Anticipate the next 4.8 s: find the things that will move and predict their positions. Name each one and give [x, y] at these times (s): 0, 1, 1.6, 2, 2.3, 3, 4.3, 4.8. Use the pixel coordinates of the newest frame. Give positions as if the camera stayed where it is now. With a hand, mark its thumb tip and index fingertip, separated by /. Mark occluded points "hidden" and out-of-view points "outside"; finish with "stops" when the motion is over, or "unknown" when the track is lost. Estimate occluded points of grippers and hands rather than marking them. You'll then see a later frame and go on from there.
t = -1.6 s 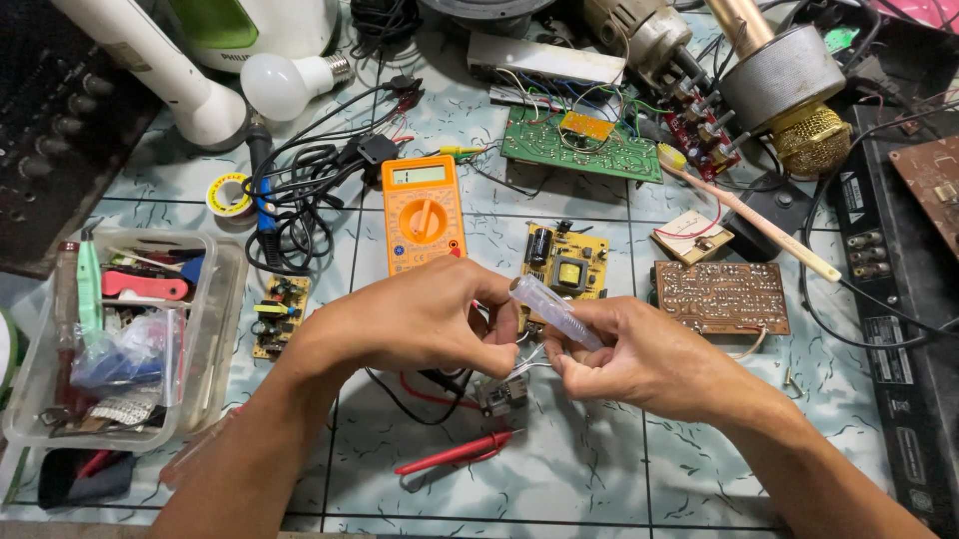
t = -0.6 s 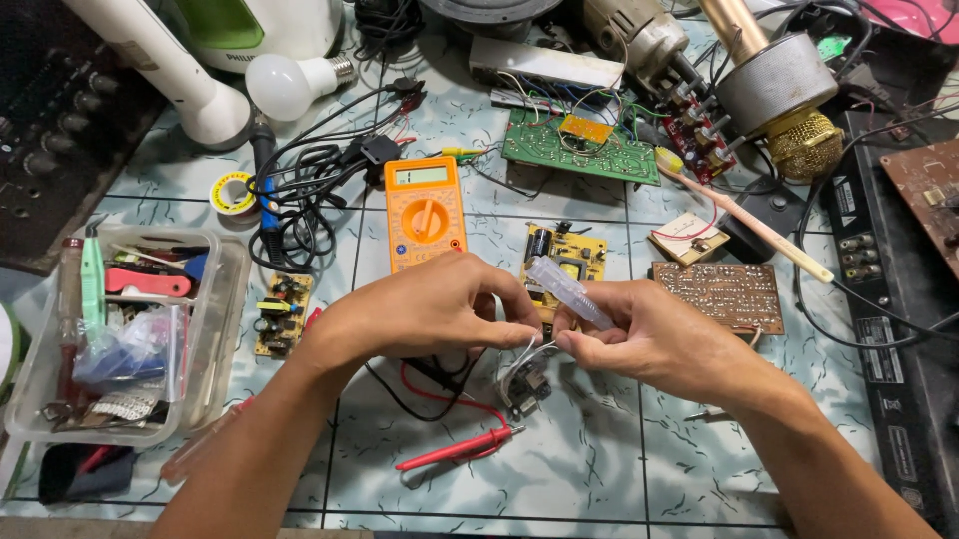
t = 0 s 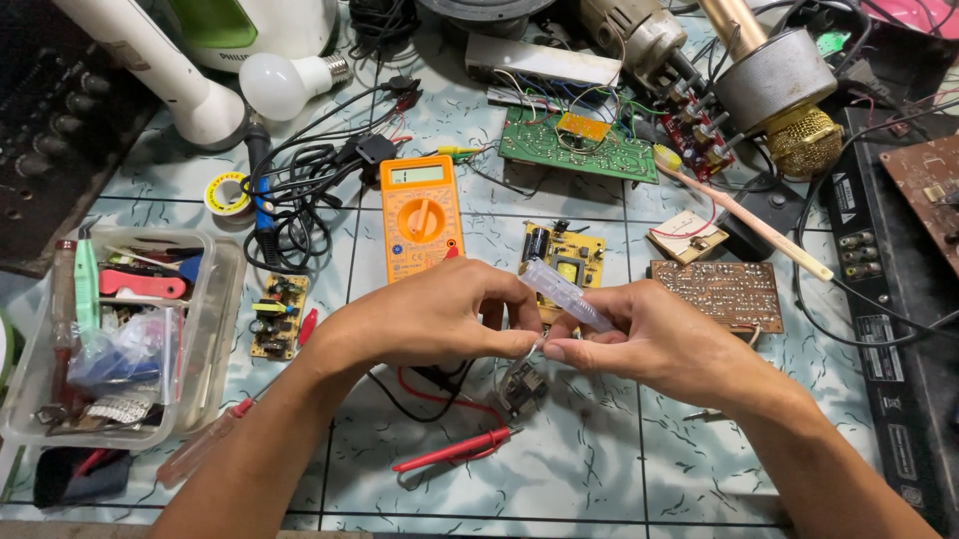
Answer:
clear-handled tester screwdriver: [574, 302] [577, 322] [578, 295] [580, 295] [584, 297] [583, 296] [577, 325] [567, 394]
small USB module with white wires: [523, 386] [513, 375] [518, 380] [516, 377] [516, 380] [515, 382] [531, 381] [540, 377]
left hand: [536, 344]/[520, 352] [511, 327]/[502, 330] [528, 339]/[517, 343] [524, 337]/[520, 338] [532, 337]/[542, 324] [533, 340]/[523, 347] [543, 340]/[495, 344] [538, 332]/[524, 345]
right hand: [546, 351]/[565, 364] [560, 383]/[592, 384] [543, 341]/[565, 357] [547, 345]/[566, 356] [550, 343]/[565, 360] [549, 350]/[557, 357] [560, 386]/[594, 388] [564, 451]/[585, 455]

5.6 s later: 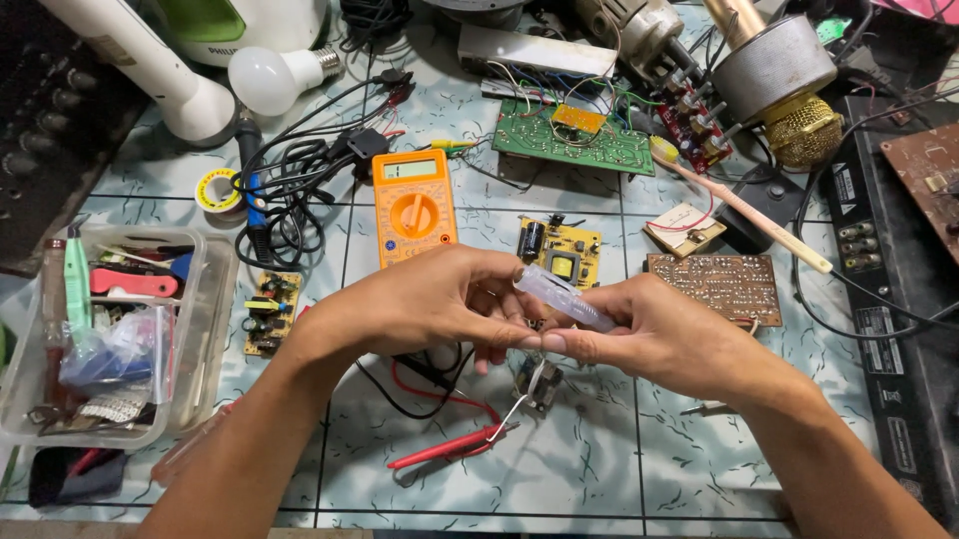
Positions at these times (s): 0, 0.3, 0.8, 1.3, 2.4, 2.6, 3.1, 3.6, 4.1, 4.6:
clear-handled tester screwdriver: [574, 305] [573, 304] [567, 334] [579, 297] [569, 306] stops
small USB module with white wires: [539, 385] [538, 385] [516, 400] [518, 405] [519, 421] stops
left hand: [542, 343]/[520, 332] [528, 359]/[489, 315] [530, 346]/[544, 328] [511, 329]/[524, 326] [535, 345]/[545, 326] [537, 348]/[534, 320] [536, 367]/[528, 337] [535, 370]/[482, 385] [525, 356]/[492, 374] [522, 347]/[513, 368]
right hand: [546, 344]/[569, 367] [546, 354]/[575, 370] [548, 388]/[550, 393] [552, 325]/[552, 340] [544, 342]/[545, 358] [545, 353]/[544, 365] [547, 339]/[576, 356] [545, 328]/[575, 337] [544, 333]/[570, 342] [555, 335]/[578, 345]

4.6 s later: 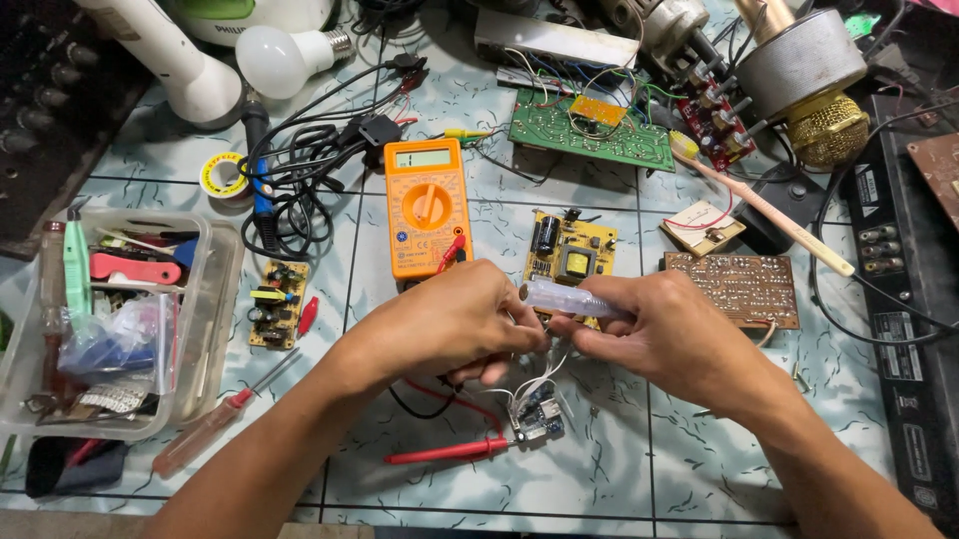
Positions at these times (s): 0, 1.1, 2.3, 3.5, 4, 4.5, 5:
clear-handled tester screwdriver: [580, 302] [576, 318] [585, 302] [582, 316] [568, 320] [588, 283] [627, 266]
left hand: [539, 346]/[529, 368] [555, 345]/[494, 372] [543, 340]/[543, 365] [546, 367]/[517, 376] [537, 357]/[510, 379] [548, 350]/[501, 383] [536, 346]/[502, 381]
right hand: [570, 334]/[594, 345] [567, 346]/[609, 347] [567, 335]/[589, 356] [578, 344]/[586, 348] [564, 339]/[583, 345] [584, 299]/[612, 321] [594, 294]/[566, 267]

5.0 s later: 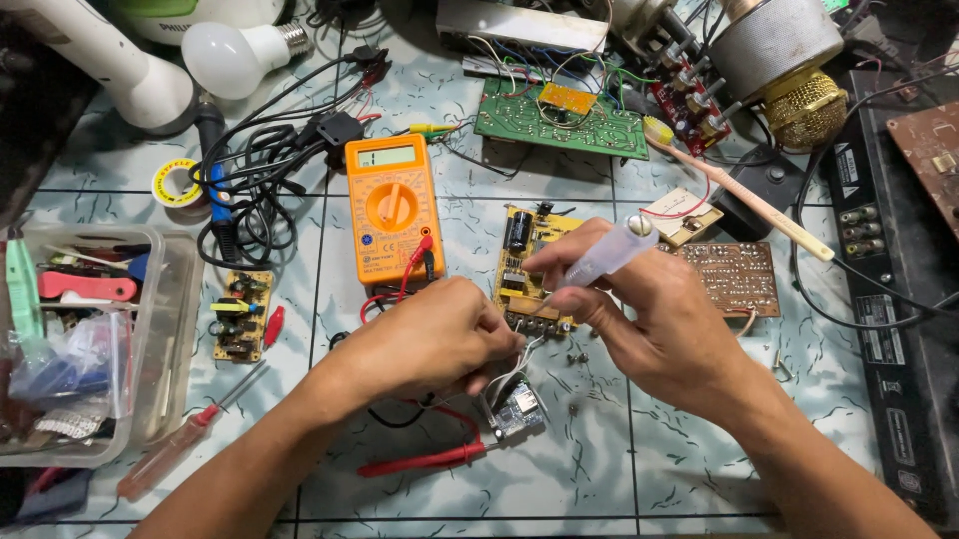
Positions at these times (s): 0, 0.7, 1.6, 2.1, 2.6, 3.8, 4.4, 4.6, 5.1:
clear-handled tester screwdriver: [593, 264] [619, 299] [565, 297] [545, 318] [542, 320] [590, 258] [586, 258] [587, 258] [569, 279]
yellow power supply board with screw terminals: [541, 268] [541, 268] [540, 256] [539, 258] [538, 256] [525, 255] stops
left hand: [509, 347]/[473, 387] [514, 326]/[479, 376] [503, 332]/[479, 379] [474, 351]/[478, 388] [467, 356]/[479, 385] [499, 327]/[474, 381] [507, 325]/[474, 377] [513, 321]/[479, 372] [521, 321]/[481, 362]
right hand: [559, 295]/[532, 266] [627, 335]/[628, 319] [554, 320]/[535, 296] [553, 326]/[512, 311] [558, 328]/[509, 309] [560, 282]/[540, 242] [563, 281]/[542, 239] [564, 281]/[545, 238] [548, 289]/[550, 282]

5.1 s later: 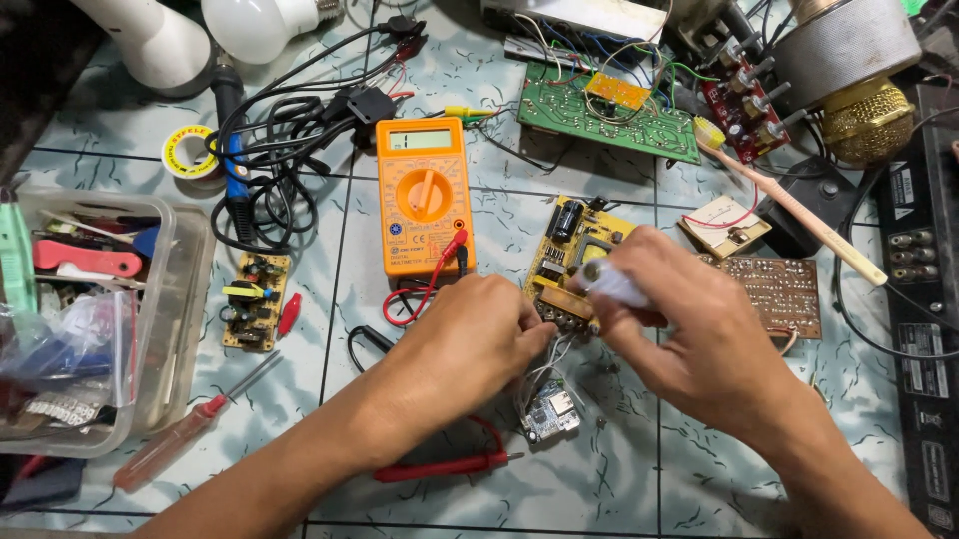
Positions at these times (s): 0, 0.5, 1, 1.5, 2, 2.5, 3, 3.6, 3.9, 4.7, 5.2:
clear-handled tester screwdriver: [620, 290] [583, 333] [585, 333] [587, 323] [585, 330] [580, 330] [577, 327] [574, 321] [577, 319] [570, 334] [573, 324]
small USB module with white wires: [548, 413] [550, 414] [549, 415] [547, 412] [547, 410] [549, 402] [542, 395] [531, 396] [530, 393] [531, 394] [542, 389]
yellow power supply board with screw terminals: [577, 260] [580, 260] [580, 259] [579, 257] [579, 256] [580, 253] [582, 248] [581, 249] [582, 251] [591, 249] [597, 248]
left hand: [556, 329]/[513, 370] [540, 342]/[519, 374] [542, 348]/[525, 372] [541, 337]/[527, 368] [537, 339]/[524, 361] [541, 325]/[517, 340] [541, 318]/[513, 334] [521, 289]/[496, 276] [529, 308]/[511, 284] [552, 308]/[550, 273] [560, 310]/[566, 277]
right hand: [597, 300]/[597, 292] [593, 347]/[550, 306] [592, 357]/[555, 316] [576, 347]/[556, 304] [589, 355]/[548, 307] [583, 324]/[545, 294] [584, 312]/[548, 288] [581, 308]/[537, 290] [583, 310]/[544, 292] [605, 303]/[566, 299] [585, 321]/[571, 294]

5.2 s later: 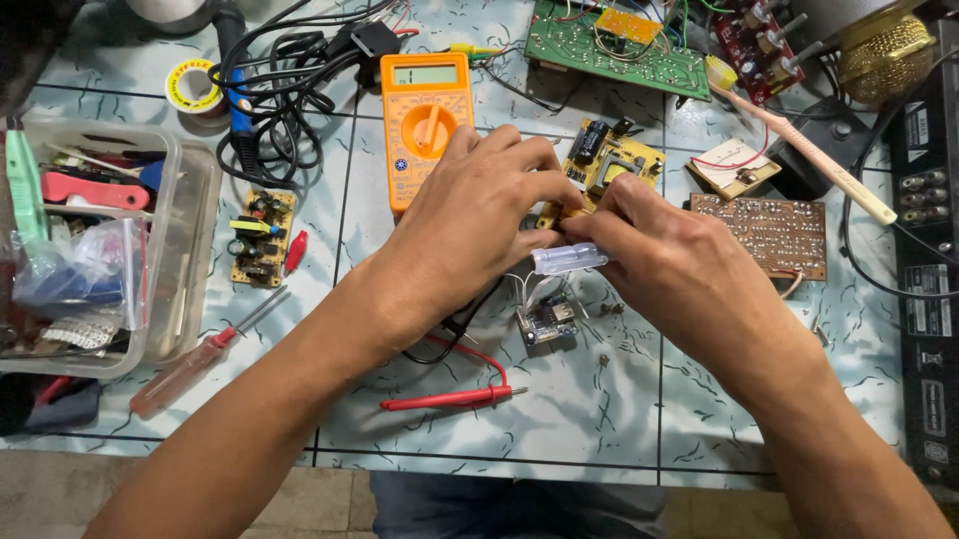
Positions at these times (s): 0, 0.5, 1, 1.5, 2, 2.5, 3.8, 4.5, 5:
clear-handled tester screwdriver: [578, 258] [588, 246] [597, 268] [622, 240] [611, 232] [611, 230] [619, 234] [737, 164] [676, 188]
small USB module with white wires: [547, 322] [548, 324] [556, 329] [556, 329] stops
left hand: [566, 245]/[573, 211] [536, 241]/[570, 217] [562, 263]/[563, 226] [567, 259]/[564, 228] [570, 264]/[568, 212] [554, 276]/[541, 259] [547, 253]/[536, 265] [553, 264]/[549, 268] [553, 264]/[541, 268]
right hand: [591, 256]/[577, 226] [587, 269]/[572, 224] [598, 281]/[572, 239] [610, 265]/[592, 222] [593, 249]/[604, 226] [586, 248]/[593, 228] [592, 243]/[590, 230] [724, 165]/[641, 144] [639, 210]/[631, 172]

